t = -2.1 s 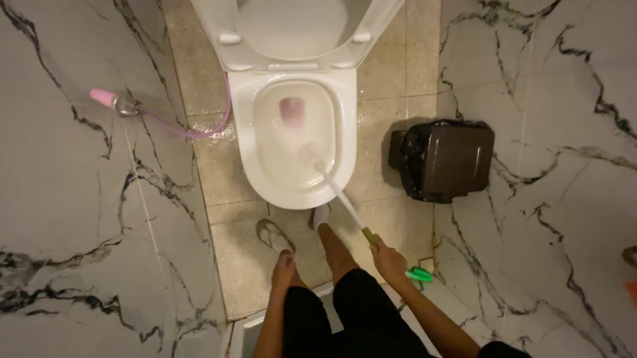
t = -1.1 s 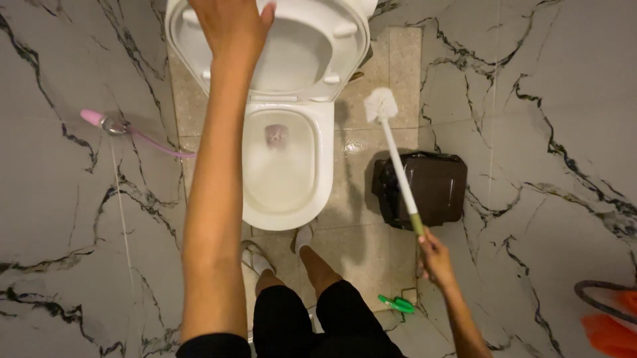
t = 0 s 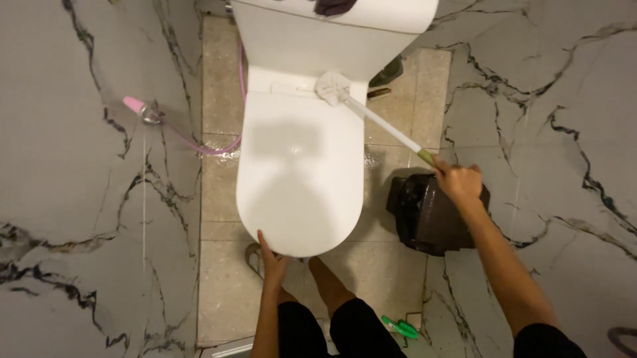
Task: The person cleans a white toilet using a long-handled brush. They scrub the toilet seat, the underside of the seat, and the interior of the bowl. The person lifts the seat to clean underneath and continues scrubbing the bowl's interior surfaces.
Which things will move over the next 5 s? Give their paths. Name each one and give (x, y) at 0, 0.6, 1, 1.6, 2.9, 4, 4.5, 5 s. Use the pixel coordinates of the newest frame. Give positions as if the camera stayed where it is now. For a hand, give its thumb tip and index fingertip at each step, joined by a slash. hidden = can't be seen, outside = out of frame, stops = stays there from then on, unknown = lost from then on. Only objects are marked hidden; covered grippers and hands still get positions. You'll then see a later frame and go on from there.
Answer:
white long-handled toilet brush with green grip: (388, 127) (388, 129) (302, 113) (334, 108) (405, 130) (310, 110) (417, 126) (430, 153)
left hand: (291, 252)/(258, 230) (292, 237)/(261, 228) (285, 240)/(253, 233) (288, 258)/(266, 249) (302, 258)/(298, 252) (318, 265)/(317, 261) (300, 268)/(297, 262) (343, 233)/(341, 227)
right hand: (430, 169)/(431, 156) (435, 169)/(437, 156) (353, 151)/(355, 137) (381, 148)/(385, 136) (442, 171)/(451, 166) (354, 140)/(370, 145) (456, 164)/(470, 166) (450, 195)/(457, 202)

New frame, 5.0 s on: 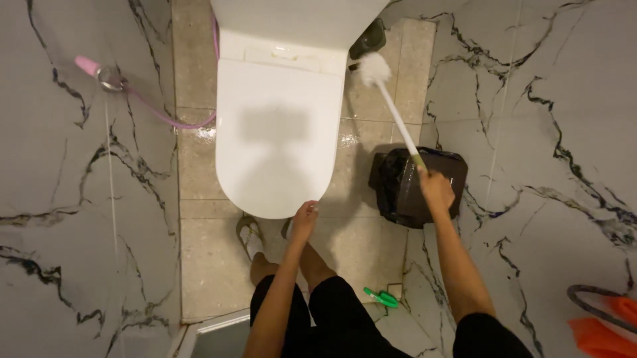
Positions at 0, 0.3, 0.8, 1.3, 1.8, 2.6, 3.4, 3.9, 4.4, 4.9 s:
white long-handled toilet brush with green grip: (400, 123) (395, 168) (284, 115) (294, 84) (328, 83) (301, 67) (265, 74) (363, 88) (308, 177) (284, 188)
left hand: (316, 209)/(314, 203) (289, 225)/(289, 221) (285, 226)/(284, 223) (267, 228)/(269, 224) (254, 235)/(255, 231) (252, 238)/(251, 234) (279, 229)/(278, 224) (265, 227)/(263, 222) (285, 223)/(283, 219) (282, 228)/(280, 224)
right hand: (419, 166)/(428, 173) (412, 221)/(410, 228) (326, 172)/(330, 162) (337, 127)/(343, 119) (372, 121)/(377, 114) (349, 102)/(362, 99) (315, 109)/(327, 111) (400, 127)/(412, 129) (345, 221)/(353, 220) (325, 223)/(335, 219)

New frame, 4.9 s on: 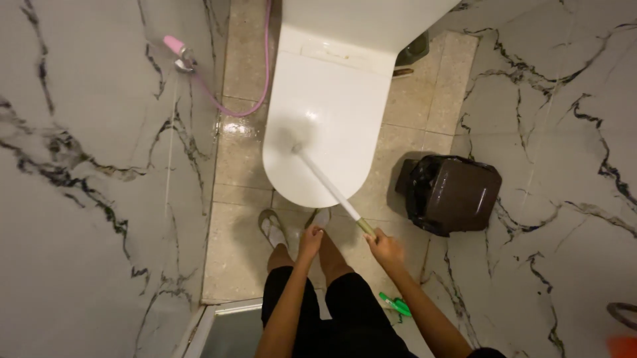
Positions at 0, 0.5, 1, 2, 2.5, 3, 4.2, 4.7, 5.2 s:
white long-handled toilet brush with green grip: (332, 189) (311, 190) (296, 203) (305, 206) (289, 253) (302, 233) (316, 178) (313, 163) (294, 165)
left hand: (322, 228)/(320, 224) (294, 241)/(294, 235) (300, 256)/(304, 254) (309, 239)/(306, 232) (297, 287)/(294, 285) (304, 265)/(296, 256) (320, 223)/(314, 222) (324, 204)/(319, 198) (316, 207)/(312, 205)
right hand: (370, 227)/(379, 225) (336, 239)/(347, 244) (303, 255)/(299, 264) (305, 253)/(294, 269) (294, 303)/(285, 320) (296, 283)/(287, 289) (314, 237)/(303, 242) (320, 220)/(310, 226) (314, 223)/(304, 229)

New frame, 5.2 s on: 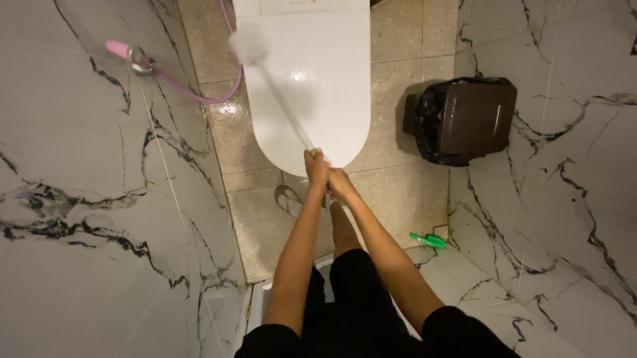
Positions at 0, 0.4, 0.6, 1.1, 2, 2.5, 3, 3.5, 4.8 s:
white long-handled toilet brush with green grip: (289, 112) (295, 150) (305, 145) (331, 166) (332, 180) (349, 190) (332, 194) (308, 203) (334, 210)
left hand: (324, 149)/(321, 149) (329, 186)/(325, 183) (325, 183)/(322, 182) (335, 202)/(328, 200) (331, 214)/(328, 216) (340, 224)/(333, 223) (339, 231)/(331, 229) (332, 233)/(330, 235) (357, 242)/(350, 242)
right hand: (328, 164)/(320, 174) (330, 199)/(323, 206) (330, 203)/(324, 211) (334, 220)/(330, 219) (328, 233)/(321, 238) (329, 240)/(322, 241) (328, 248)/(321, 250) (328, 256)/(324, 264) (357, 262)/(354, 271)

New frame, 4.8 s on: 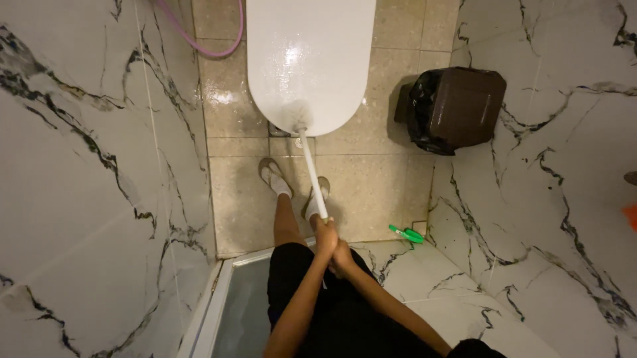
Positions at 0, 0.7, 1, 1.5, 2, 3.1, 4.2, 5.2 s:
white long-handled toilet brush with green grip: (315, 184) (330, 187) (347, 183) (354, 140) (323, 124) (307, 34) (369, 48) (341, 98)
white toilet lid: (309, 58) (309, 58) (309, 58) (309, 58) (309, 58) (309, 58) (303, 34) outside
left hand: (333, 218)/(327, 219) (346, 221)/(339, 223) (350, 219)/(344, 221) (356, 177)/(348, 175) (316, 188)/(310, 186) (281, 137)/(283, 141) (270, 113)/(282, 117) outside
right hand: (330, 238)/(326, 247) (341, 240)/(337, 253) (346, 237)/(339, 249) (349, 194)/(341, 198) (368, 156)/(381, 163) (335, 89)/(346, 108) (379, 105)/(380, 128) (366, 146)/(365, 152)

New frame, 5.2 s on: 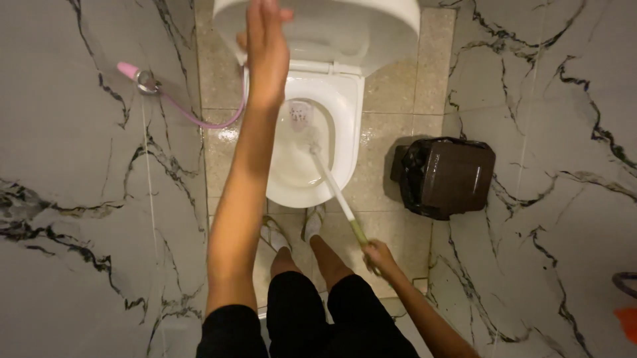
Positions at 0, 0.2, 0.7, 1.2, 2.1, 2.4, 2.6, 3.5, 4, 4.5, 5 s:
white long-handled toilet brush with green grip: (338, 195) (326, 166) (320, 145) (343, 109) (368, 156) (341, 157) (337, 164) (312, 173) (334, 170) (320, 156) (364, 179)
left hand: (269, 13)/(276, 10) outside (271, 196)/(276, 188) (280, 247)/(287, 242) (303, 236)/(310, 231) (297, 239)/(305, 234) (292, 240)/(300, 234) (281, 247)/(289, 239) (279, 244)/(287, 237) (279, 251)/(285, 245) (290, 242)/(296, 237)
right hand: (363, 244)/(363, 249) (343, 206)/(341, 209) (336, 173)/(339, 175) (390, 157)/(394, 144) (390, 208)/(398, 202) (353, 212)/(360, 202) (354, 217)/(360, 207) (335, 219)/(335, 214) (349, 207)/(348, 209) (338, 193)/(340, 189) (366, 233)/(370, 224)

